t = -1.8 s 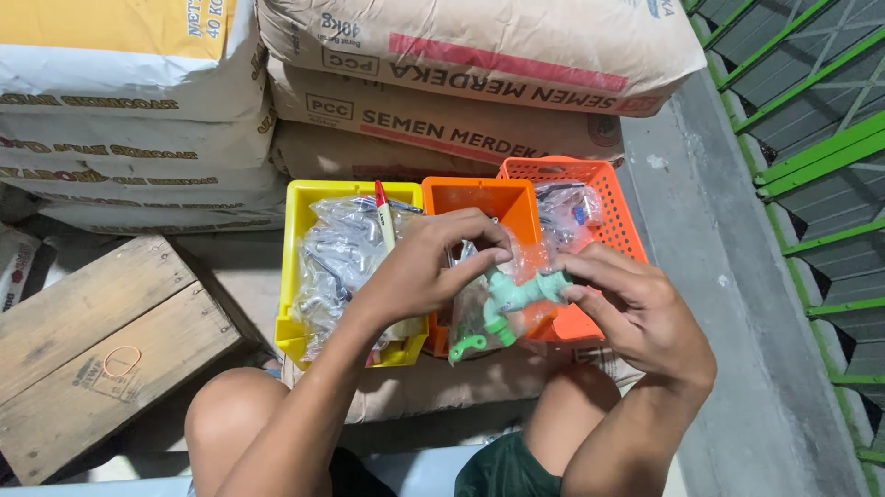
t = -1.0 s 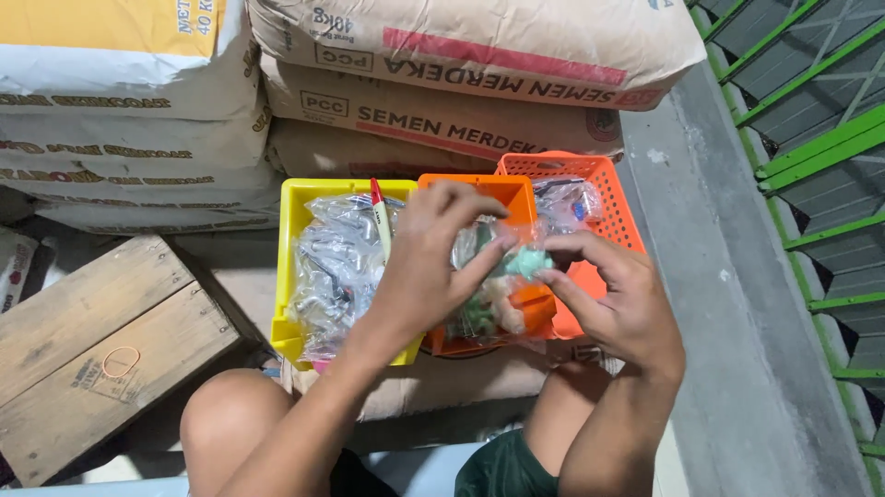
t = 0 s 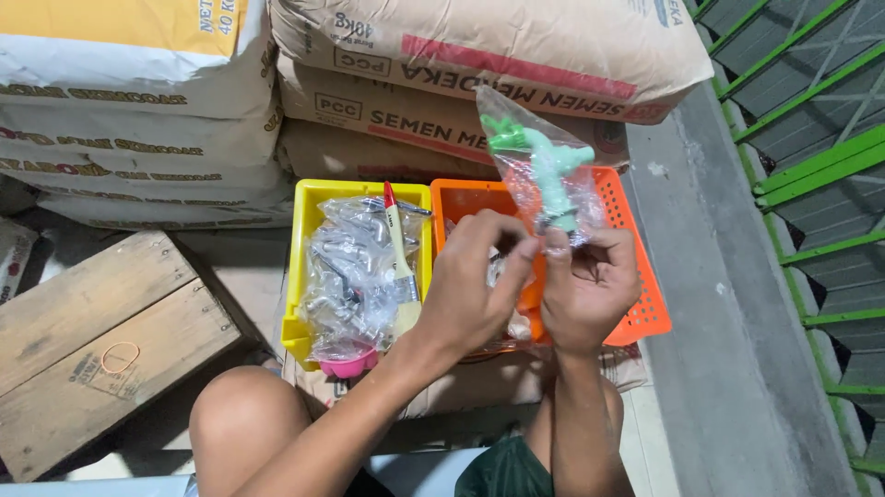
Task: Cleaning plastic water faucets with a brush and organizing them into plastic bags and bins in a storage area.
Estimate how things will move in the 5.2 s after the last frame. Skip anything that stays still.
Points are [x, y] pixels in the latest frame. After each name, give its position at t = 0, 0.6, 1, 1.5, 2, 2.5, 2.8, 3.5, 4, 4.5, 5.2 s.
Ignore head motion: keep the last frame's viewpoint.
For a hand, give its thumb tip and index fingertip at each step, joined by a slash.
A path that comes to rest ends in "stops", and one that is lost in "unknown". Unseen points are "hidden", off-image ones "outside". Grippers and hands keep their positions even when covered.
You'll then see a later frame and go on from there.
green faucet in clear plastic bag: [545, 166] [527, 191] [513, 197] [488, 214] [478, 249] [485, 259] [489, 240] [505, 252] [512, 300] [506, 287] [479, 267]
left hand: [533, 244]/[532, 240] [519, 237]/[507, 256] [480, 207]/[486, 220] [476, 210]/[462, 138] [470, 212]/[480, 203] [488, 225]/[501, 210] [449, 201]/[476, 180] [491, 232]/[489, 239] [514, 272]/[529, 245] [515, 268]/[523, 247] [485, 242]/[500, 219]
right hand: [553, 232]/[569, 236] [516, 253]/[542, 265] [511, 264]/[543, 269] [501, 278]/[530, 262] [499, 277]/[517, 263] [491, 287]/[510, 279] [545, 262]/[551, 257] [529, 255]/[530, 249] [566, 246]/[562, 248] [581, 241]/[575, 247] [529, 247]/[501, 202]

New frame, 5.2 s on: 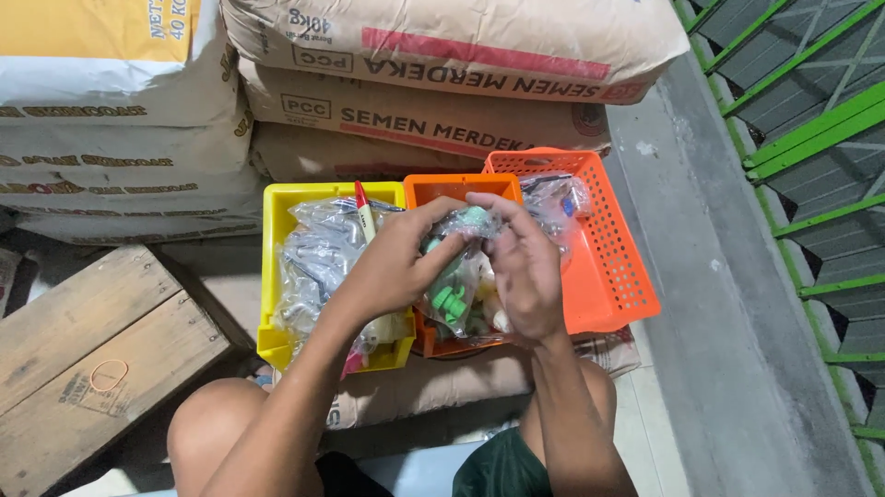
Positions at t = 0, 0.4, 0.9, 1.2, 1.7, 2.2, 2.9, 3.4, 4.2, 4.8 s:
left hand: [463, 236]/[478, 212] [470, 246]/[480, 220] [467, 245]/[473, 224] [466, 247]/[473, 225] [481, 260]/[489, 250] [468, 245]/[488, 226] [474, 253]/[483, 222] [472, 254]/[477, 219] [471, 256]/[478, 223] [473, 249]/[482, 216]
right hand: [504, 239]/[477, 194] [508, 225]/[495, 208] [504, 239]/[481, 220] [497, 231]/[482, 218] [504, 230]/[514, 186] [505, 226]/[498, 220] [492, 233]/[498, 210] [493, 225]/[499, 220] [484, 221]/[498, 208] [505, 225]/[489, 210]

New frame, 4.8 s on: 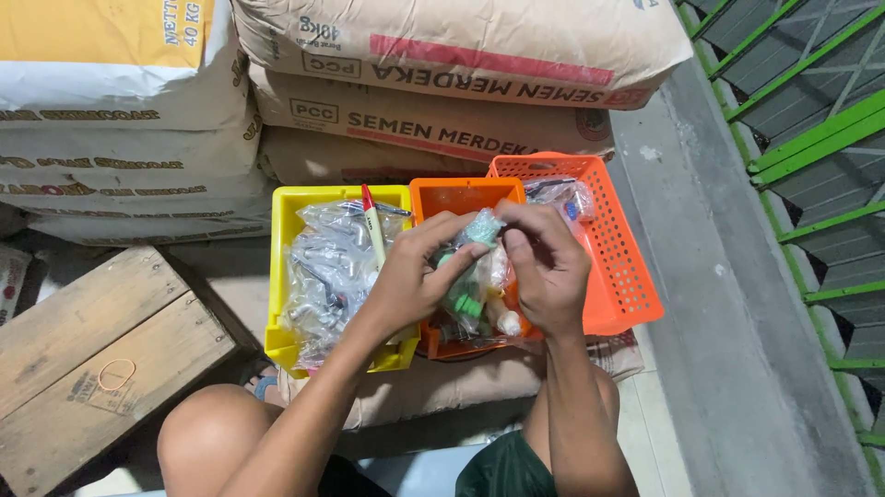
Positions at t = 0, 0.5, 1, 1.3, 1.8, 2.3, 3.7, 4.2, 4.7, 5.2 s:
green faucet in clear plastic bag: [469, 265] [477, 266] [470, 247] [507, 254] [574, 271] [559, 275] stops
left hand: [481, 252]/[490, 220] [482, 257]/[494, 224] [477, 244]/[478, 214] [510, 274]/[492, 196] [445, 208]/[420, 148] [440, 207]/[416, 147] [436, 219]/[433, 182] stops
right hand: [513, 228]/[497, 214] [508, 240]/[493, 228] [475, 257]/[487, 203] [542, 231]/[540, 210] [613, 263]/[609, 256] [583, 246]/[597, 227] [452, 264]/[461, 250] [467, 234]/[463, 224] [461, 257]/[466, 229] [465, 259]/[466, 218]

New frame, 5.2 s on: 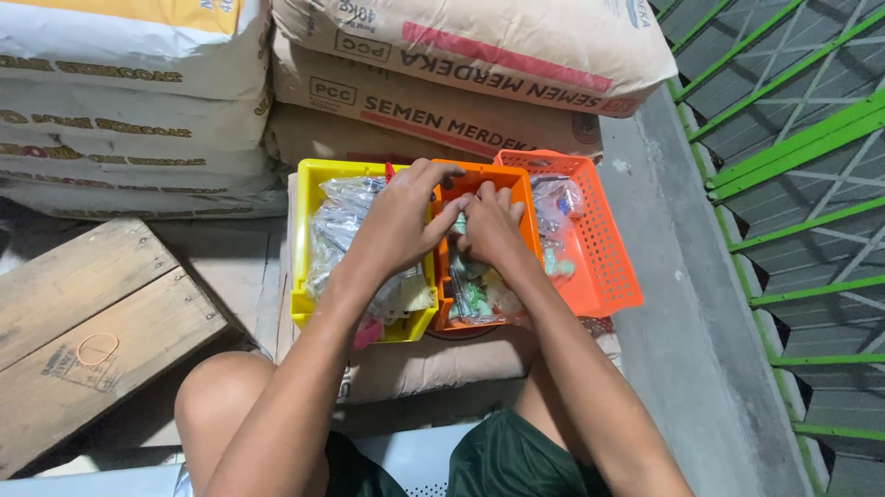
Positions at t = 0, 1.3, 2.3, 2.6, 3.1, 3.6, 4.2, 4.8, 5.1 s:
green faucet in clear plastic bag: [460, 235] [516, 190] [512, 195] [518, 200] [514, 227] [513, 242] [505, 254] stops
left hand: [458, 203]/[460, 170] [480, 184]/[499, 200] [469, 191]/[496, 199] [485, 199]/[502, 217] [509, 205]/[515, 182] [507, 224]/[504, 218] [507, 216]/[506, 230] [506, 218]/[507, 213] [506, 212]/[508, 210]
right hand: [465, 247]/[466, 208] [570, 204]/[568, 200] [547, 211]/[547, 183] [549, 205]/[546, 186] [529, 213]/[523, 212] [519, 220]/[527, 182] [532, 216]/[523, 217] [522, 219]/[516, 217] [536, 218]/[525, 216]

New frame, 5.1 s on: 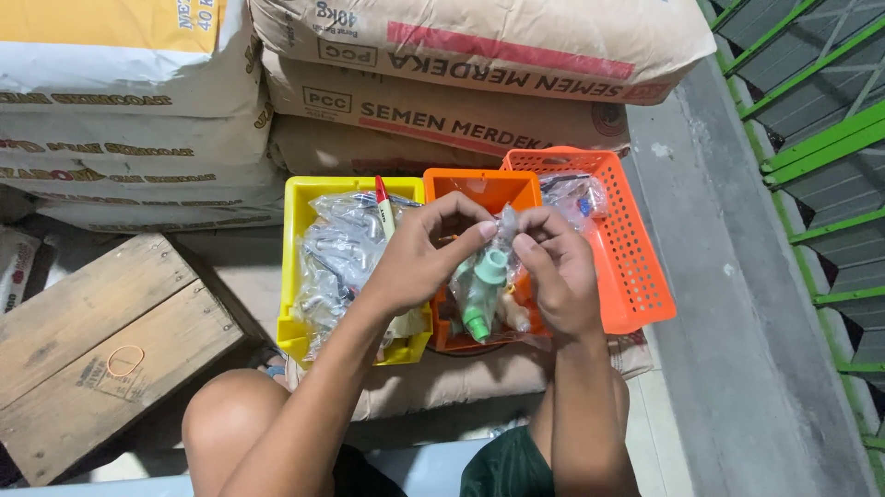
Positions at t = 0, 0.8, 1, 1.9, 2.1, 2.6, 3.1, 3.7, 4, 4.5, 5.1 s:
green faucet in clear plastic bag: [485, 283] [480, 287] [481, 270] [485, 270] [483, 270] [509, 261] [497, 248] [497, 242] [493, 239] [515, 277] [485, 279]
left hand: [489, 231]/[493, 228] [489, 247]/[495, 245] [482, 235]/[488, 229] [482, 212]/[491, 211] [487, 216]/[498, 214] [502, 234]/[505, 198] [494, 266]/[495, 236] [488, 261]/[495, 231] [481, 259]/[490, 230] [502, 232]/[520, 207] [471, 217]/[481, 225]
right hand: [524, 237]/[515, 232] [576, 219]/[571, 222] [598, 202]/[605, 194] [521, 237]/[517, 230] [517, 228]/[516, 210] [582, 208]/[585, 201] [562, 216]/[594, 167] [540, 247]/[554, 241] [570, 238]/[548, 229] [539, 238]/[521, 232] [515, 257]/[504, 263]

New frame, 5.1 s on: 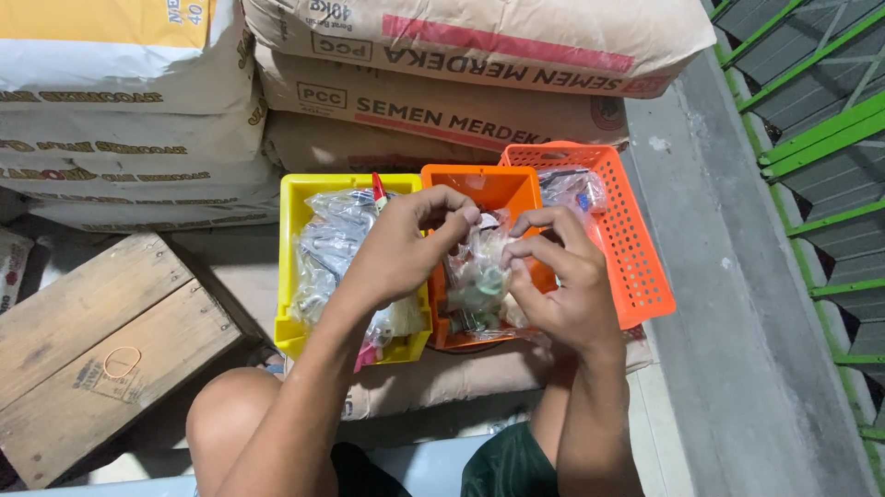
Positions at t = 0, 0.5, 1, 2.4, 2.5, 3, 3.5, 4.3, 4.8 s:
green faucet in clear plastic bag: [483, 276] [484, 279] [484, 265] [518, 211] [513, 212] [502, 209] [496, 214] [500, 206] [507, 205]
left hand: [469, 214]/[479, 222] [492, 255]/[490, 270] [491, 233]/[494, 229] [499, 226]/[503, 188] [489, 221]/[505, 196] [473, 199]/[495, 191] [468, 197]/[483, 186] [437, 178]/[469, 195] [457, 192]/[474, 188]
right hand: [512, 254]/[501, 260] [530, 239]/[514, 239] [525, 241]/[512, 243] [590, 215]/[577, 199] [595, 214]/[580, 202] [567, 229]/[565, 214] [557, 242]/[546, 237] [560, 237]/[553, 209] [571, 234]/[550, 231]

